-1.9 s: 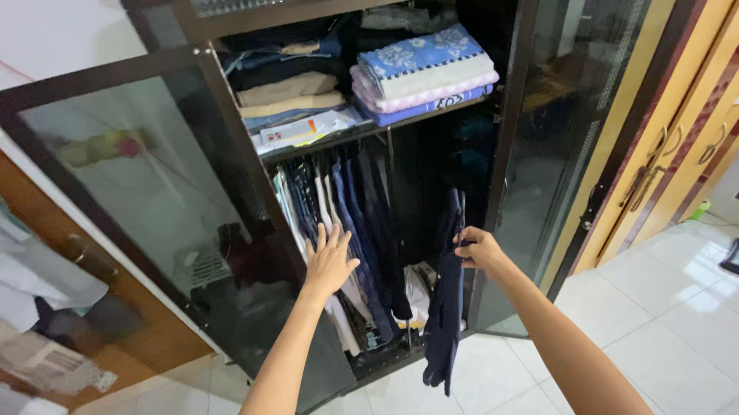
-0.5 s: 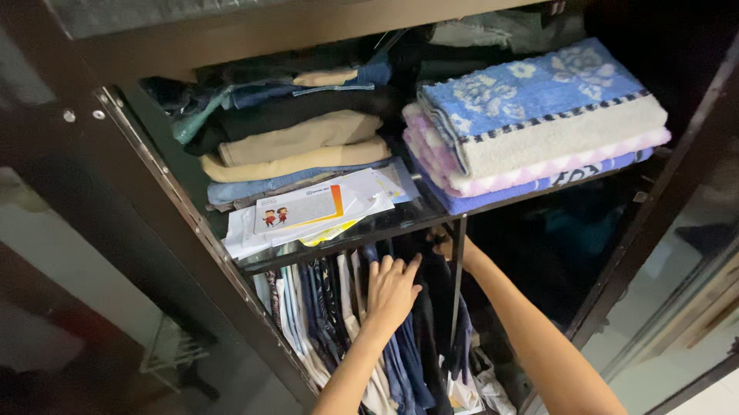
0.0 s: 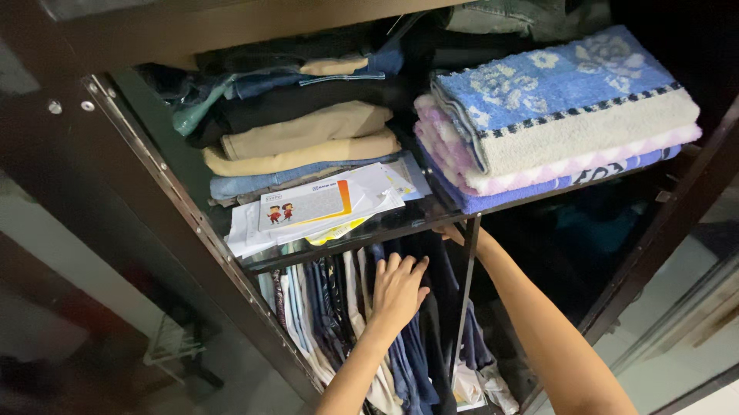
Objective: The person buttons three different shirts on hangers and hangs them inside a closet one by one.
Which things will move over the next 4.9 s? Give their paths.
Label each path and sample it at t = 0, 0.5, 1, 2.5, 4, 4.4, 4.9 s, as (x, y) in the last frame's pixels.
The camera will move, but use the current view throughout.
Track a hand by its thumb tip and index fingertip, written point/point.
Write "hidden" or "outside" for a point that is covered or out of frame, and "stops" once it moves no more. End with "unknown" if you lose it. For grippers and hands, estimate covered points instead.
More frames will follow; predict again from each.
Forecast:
dark navy shirt on a hanger: (455, 305) (447, 307) (447, 313) (447, 379) (447, 379) (447, 379) hidden
left hand: (426, 290)/(426, 256) (427, 293)/(424, 259) (430, 300)/(428, 260) outside/(392, 367) unknown
right hand: (436, 227)/(433, 224) (426, 229)/(422, 211) (445, 241)/(443, 229) outside unknown

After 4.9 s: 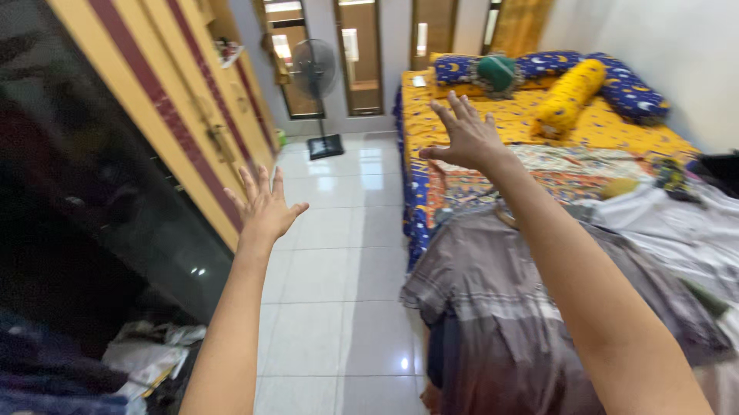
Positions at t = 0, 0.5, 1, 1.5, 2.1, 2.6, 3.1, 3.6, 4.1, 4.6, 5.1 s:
grey-brown short-sleeved shirt on a hanger: (531, 311) (531, 311) (531, 311) (531, 311) (518, 294) (518, 303) (518, 305) (530, 305) (531, 303) (524, 301) (527, 292)
left hand: (307, 206)/(276, 167) (448, 204)/(427, 163) (517, 253)/(511, 228) (511, 270)/(508, 250) (504, 271)/(506, 254) (524, 285)/(518, 280) (515, 286)/(519, 281) (538, 282)/(533, 274) (535, 274)/(534, 275) (494, 268)/(495, 268) (518, 252)/(510, 249)
right hand: (419, 159)/(432, 102) (551, 189)/(571, 138) (549, 247)/(548, 227) (513, 267)/(524, 261) (517, 285)/(523, 275) (527, 280)/(531, 284) (518, 287)/(526, 288) (530, 283)/(531, 284) (532, 278)/(535, 280) (543, 269)/(546, 272) (532, 241)/(536, 244)

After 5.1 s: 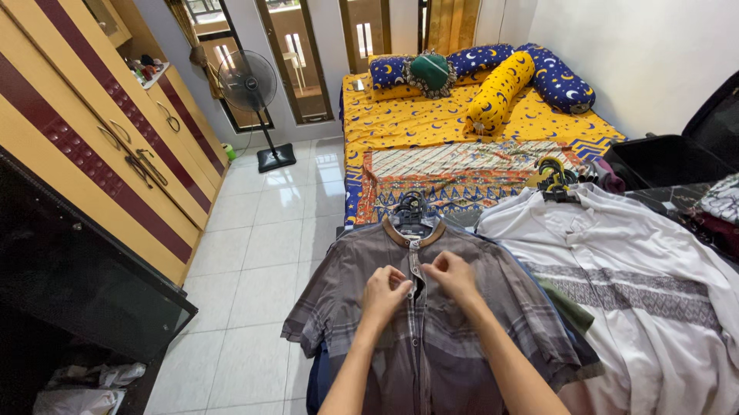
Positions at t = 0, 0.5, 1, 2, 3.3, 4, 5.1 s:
grey-brown short-sleeved shirt on a hanger: (419, 323) (416, 311) (415, 307) outside outside outside (54, 406)
left hand: (405, 280)/(399, 276) (406, 279)/(393, 250) (360, 230)/(334, 206) outside outside outside outside
right hand: (428, 263)/(434, 265) (446, 232)/(452, 221) (439, 201)/(444, 192) (32, 166)/(13, 146) (247, 269)/(259, 258) (250, 271)/(244, 262) (248, 228)/(247, 197)

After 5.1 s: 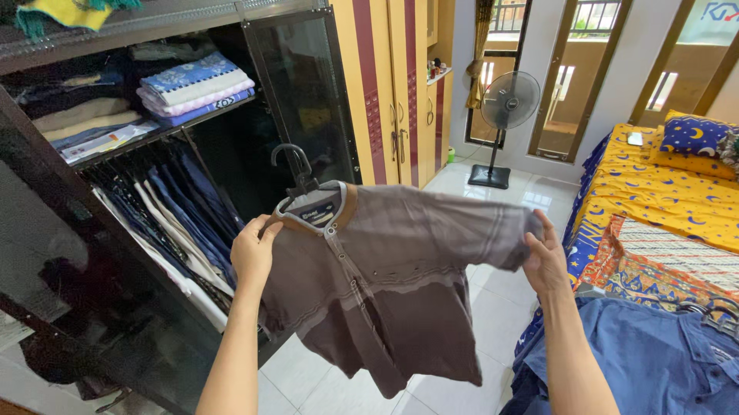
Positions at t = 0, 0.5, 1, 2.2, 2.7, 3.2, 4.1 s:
grey-brown short-sleeved shirt on a hanger: (369, 282) (360, 273) (355, 280) (346, 289) (351, 277) (372, 282) (401, 287)
left hand: (280, 222)/(276, 218) (275, 207)/(271, 204) (300, 208)/(294, 205) (265, 216)/(260, 210) (259, 215)/(254, 210) (301, 218)/(297, 212) (342, 303)/(347, 297)
right hand: (523, 238)/(531, 213) (515, 256)/(524, 220) (451, 237)/(455, 214) (510, 246)/(506, 246) (505, 242)/(506, 237) (486, 209)/(497, 197) (411, 191)/(413, 180)

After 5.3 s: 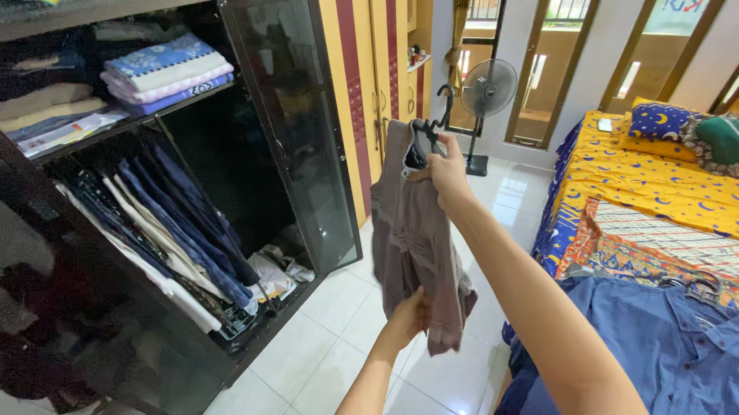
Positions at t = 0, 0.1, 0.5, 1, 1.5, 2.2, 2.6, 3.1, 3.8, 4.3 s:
grey-brown short-sleeved shirt on a hanger: (421, 236) (425, 240) (434, 260) (444, 237) (412, 254) (400, 259) (353, 239) (314, 220) (273, 179) (250, 178)
left hand: (421, 287)/(439, 303) (424, 290)/(443, 306) (437, 296)/(457, 310) (385, 269)/(403, 266) (336, 266)/(333, 263) (249, 273)/(226, 265) (178, 264)/(145, 247) (175, 223)/(147, 203) (183, 179)/(182, 165) (191, 163)/(194, 155)
right hand: (428, 159)/(431, 135) (429, 161)/(432, 137) (435, 149)/(444, 125) (486, 135)/(498, 118) (437, 150)/(453, 133) (364, 167)/(368, 155) (333, 163)/(332, 157) (299, 151)/(300, 144) (259, 145)/(255, 134) (240, 155)/(234, 143)

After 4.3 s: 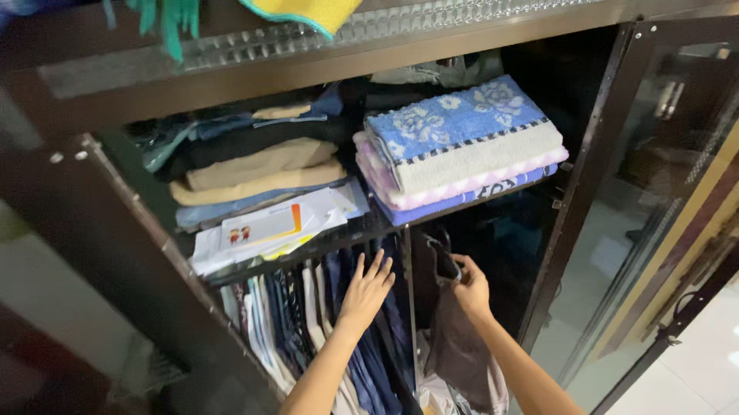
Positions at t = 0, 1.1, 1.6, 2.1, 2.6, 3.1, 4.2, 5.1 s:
grey-brown short-sleeved shirt on a hanger: (460, 334) (413, 318) (411, 326) (410, 325) (395, 324) (403, 316) outside outside
left hand: (383, 289)/(391, 272) (362, 285)/(359, 280) (369, 284)/(365, 283) (374, 308)/(368, 309) (365, 342)/(369, 343) (365, 285)/(367, 265) (397, 316)/(377, 260) outside
right hand: (453, 283)/(451, 260) (386, 251)/(384, 241) (370, 250)/(368, 231) (390, 283)/(391, 268) (371, 291)/(382, 278) (395, 266)/(384, 285) (510, 289)/(537, 234) unknown

